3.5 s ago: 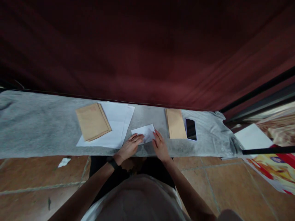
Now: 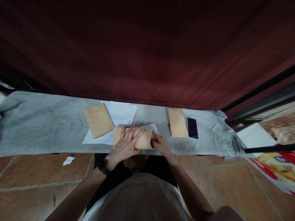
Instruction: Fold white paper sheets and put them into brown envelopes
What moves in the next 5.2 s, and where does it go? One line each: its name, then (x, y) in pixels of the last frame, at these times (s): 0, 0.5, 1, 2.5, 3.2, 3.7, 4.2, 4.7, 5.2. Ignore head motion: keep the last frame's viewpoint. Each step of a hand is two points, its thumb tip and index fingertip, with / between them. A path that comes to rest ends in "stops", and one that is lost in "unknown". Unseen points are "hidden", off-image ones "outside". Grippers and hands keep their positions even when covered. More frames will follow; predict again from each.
folded white paper sheet: (149, 128) (149, 128) (149, 128) (156, 130) (155, 137) (157, 135) (157, 134) hidden hidden
brown envelope: (134, 139) (137, 141) (137, 144) (119, 143) (119, 140) (132, 139) (136, 138) (138, 137) (142, 130)
left hand: (139, 148)/(143, 130) (142, 148)/(146, 132) (138, 151)/(145, 135) (126, 150)/(122, 131) (126, 144)/(125, 131) (135, 146)/(136, 129) (137, 146)/(140, 129) (139, 146)/(141, 129) (140, 140)/(140, 142)
right hand: (151, 142)/(148, 140) (151, 145)/(149, 146) (149, 143)/(148, 146) (163, 134)/(162, 131) (161, 137)/(158, 138) (156, 136)/(155, 140) (153, 138)/(151, 143) (154, 138)/(153, 143) (156, 135)/(153, 140)

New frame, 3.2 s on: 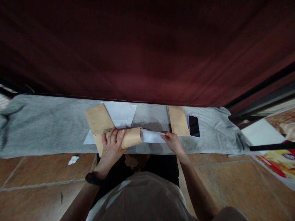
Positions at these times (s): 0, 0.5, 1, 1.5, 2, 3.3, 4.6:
brown envelope: (118, 140) (131, 139) (135, 138) (137, 137) (141, 130) (150, 122) (149, 122)
left hand: (126, 144)/(124, 131) (135, 146)/(135, 129) (137, 146)/(140, 129) (139, 145)/(141, 128) (139, 139)/(140, 142) (144, 125)/(144, 120) (144, 139)/(146, 133)
right hand: (161, 136)/(158, 137) (156, 136)/(155, 139) (153, 138)/(151, 142) (154, 137)/(154, 142) (156, 135)/(153, 139) (159, 138)/(156, 133) (154, 140)/(154, 134)

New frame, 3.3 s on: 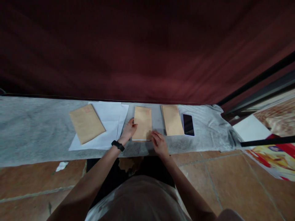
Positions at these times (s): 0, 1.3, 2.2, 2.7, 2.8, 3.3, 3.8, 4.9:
left hand: (137, 126)/(137, 121) (137, 142)/(139, 135) (134, 142)/(142, 137) (136, 146)/(142, 138) (136, 147)/(142, 138) (144, 137)/(147, 129) (149, 117)/(150, 111) (140, 151)/(142, 140)
right hand: (153, 139)/(150, 134) (148, 141)/(147, 135) (148, 141)/(145, 137) (140, 142)/(139, 134) (141, 143)/(140, 135) (141, 150)/(142, 140) (140, 149)/(140, 137) (142, 127)/(140, 121)

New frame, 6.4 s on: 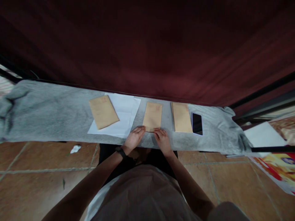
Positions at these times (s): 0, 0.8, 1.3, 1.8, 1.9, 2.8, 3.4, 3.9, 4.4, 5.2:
left hand: (144, 133)/(147, 131) (144, 134)/(147, 132) (145, 131)/(146, 131) (146, 133)/(149, 131) (148, 137)/(151, 132) (155, 144)/(156, 132) (155, 147)/(153, 131) (155, 148)/(156, 133) stops
right hand: (155, 134)/(152, 133) (156, 135)/(155, 135) (157, 133)/(156, 132) (149, 141)/(147, 134) (149, 142)/(148, 134) (158, 141)/(157, 133) (152, 140)/(152, 130) (153, 125)/(153, 117) (153, 114)/(155, 107) (147, 114)/(146, 108)

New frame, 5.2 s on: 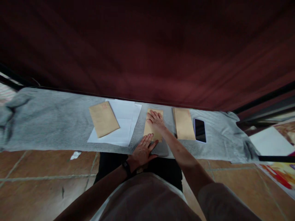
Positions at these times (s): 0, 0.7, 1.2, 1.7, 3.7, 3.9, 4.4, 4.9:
brown envelope: (153, 125) (153, 125) (153, 125) (155, 125) (157, 131) (157, 130) (156, 127) (155, 131)
left hand: (157, 157)/(158, 141) (151, 148)/(151, 136) (148, 147)/(147, 136) (148, 137)/(147, 130) (149, 138)/(144, 130) (148, 138)/(145, 131) (146, 139)/(144, 132) (147, 139)/(146, 137)
right hand: (148, 121)/(148, 114) (157, 148)/(158, 137) (154, 151)/(155, 141) (155, 146)/(156, 139) unknown

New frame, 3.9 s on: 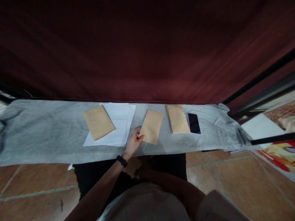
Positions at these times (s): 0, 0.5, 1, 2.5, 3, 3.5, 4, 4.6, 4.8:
left hand: (144, 136)/(141, 129) (142, 137)/(140, 130) (142, 136)/(142, 135) (146, 145)/(148, 134) (147, 149)/(151, 139) (146, 149)/(146, 138) (141, 145)/(140, 137) (152, 140)/(155, 133) (155, 133)/(158, 126)

